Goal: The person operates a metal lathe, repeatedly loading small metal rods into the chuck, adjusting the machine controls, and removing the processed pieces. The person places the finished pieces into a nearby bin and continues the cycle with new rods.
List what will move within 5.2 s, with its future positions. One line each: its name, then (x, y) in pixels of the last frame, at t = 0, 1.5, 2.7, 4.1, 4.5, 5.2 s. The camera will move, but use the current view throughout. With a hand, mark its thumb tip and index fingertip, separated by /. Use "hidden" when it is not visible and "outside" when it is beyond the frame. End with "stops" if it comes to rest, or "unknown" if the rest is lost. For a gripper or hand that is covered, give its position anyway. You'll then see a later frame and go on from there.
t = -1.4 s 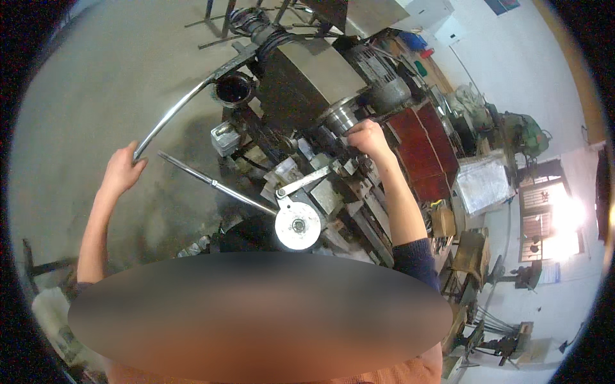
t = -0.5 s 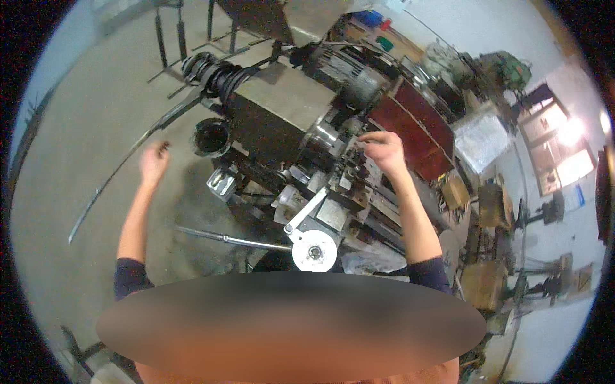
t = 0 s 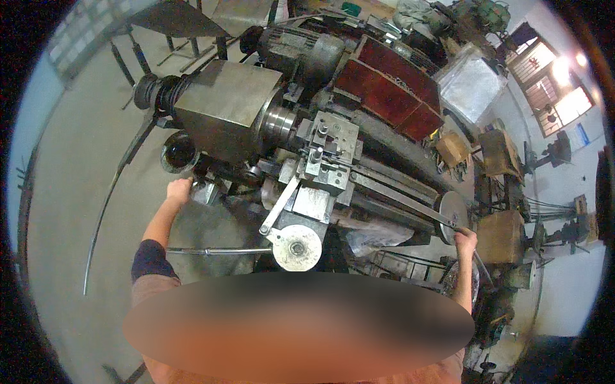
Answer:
long curved steel lever: (117, 173) (117, 173) (117, 173) (117, 173) (117, 173) (146, 191)
straight steel lever with small bright disc: (231, 252) (236, 253) (238, 215) stops
steel lever with large grey disc: (462, 230) (454, 243) (453, 237) (462, 240) stops
steel tool slide block: (329, 152) (331, 147) (333, 139) stops
left hand: (186, 190)/(187, 181) (155, 227)/(153, 227) (187, 169)/(180, 167) (207, 186)/(207, 188) (198, 194)/(195, 189) (142, 238)/(134, 249)
right hand: (458, 234)/(459, 228) (451, 274)/(455, 272) (452, 268)/(455, 271) (441, 253)/(444, 245) (411, 186)/(410, 170) (298, 136)/(302, 130)

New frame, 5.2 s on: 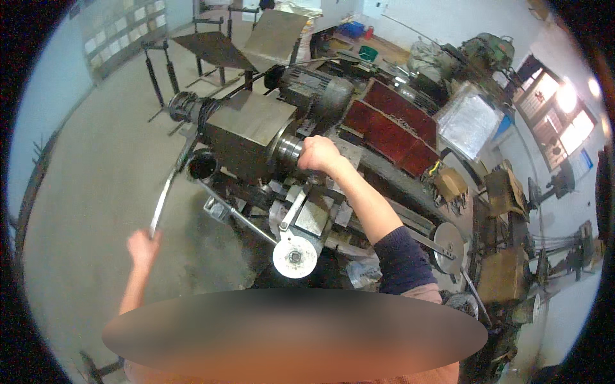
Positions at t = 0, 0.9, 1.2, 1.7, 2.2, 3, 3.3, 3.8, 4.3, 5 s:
long curved steel lever: (167, 188) (161, 172) (157, 170) (158, 171) (155, 177) (162, 198) (162, 198) (162, 198) (159, 199) (130, 174)
small metal rod: hidden hidden hidden hidden (410, 325) (363, 239) (341, 229) (305, 156) stops
left hand: (153, 229)/(143, 237) (156, 205)/(156, 207) (153, 202)/(151, 207) (155, 204)/(151, 209) (154, 209)/(149, 203) (361, 235)/(357, 249) (343, 232)/(331, 232) (144, 218)/(143, 208) (155, 246)/(146, 245) (122, 192)/(119, 185)
right hand: (306, 161)/(310, 156) (447, 303)/(450, 301) (412, 331)/(416, 330) (396, 333)/(400, 333) (407, 328)/(411, 325) (360, 270)/(362, 246) (348, 253)/(343, 238) (313, 161)/(314, 157) (311, 160)/(311, 154) (319, 157)/(316, 149)

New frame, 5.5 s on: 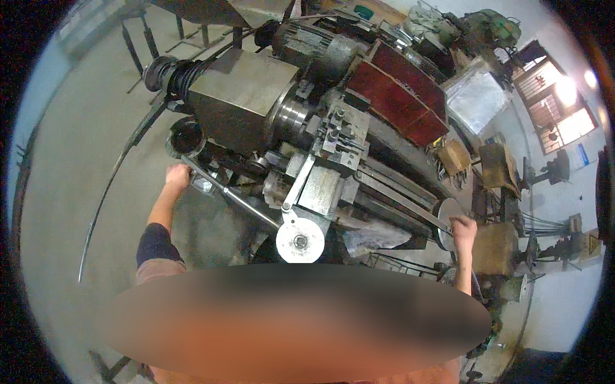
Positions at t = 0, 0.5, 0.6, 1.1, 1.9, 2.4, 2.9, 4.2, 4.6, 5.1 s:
straight steel lever with small bright disc: (248, 206) (248, 206) (246, 205) (248, 208) (231, 242) stops
steel tool slide block: (342, 136) (333, 133) (333, 133) (335, 135) (334, 147) stops
left hand: (191, 176)/(188, 175) (182, 160)/(183, 167) (189, 151)/(192, 160) (199, 156)/(197, 156) (151, 229)/(153, 231) (151, 228)/(152, 227) (153, 218)/(155, 218) (206, 174)/(201, 177) (201, 180)/(197, 175) (104, 164)/(99, 161)
right hand: (457, 222)/(453, 217) (464, 264)/(467, 260) (463, 267)/(465, 265) (445, 280)/(450, 281) (454, 278)/(456, 281) (444, 284)/(447, 289) (442, 283)/(450, 282) (432, 281)/(437, 276) (446, 229)/(448, 220) (309, 124)/(311, 119)

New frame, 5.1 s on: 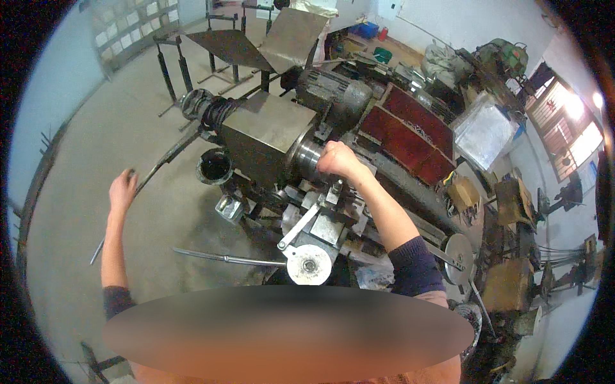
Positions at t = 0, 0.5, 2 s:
long curved steel lever: (147, 179) (184, 186) (179, 171)
left hand: (138, 177)/(134, 173) (169, 231)/(159, 240) (161, 199)/(162, 201)
right hand: (324, 165)/(326, 160) (323, 166)/(327, 161) (397, 349)/(401, 346)

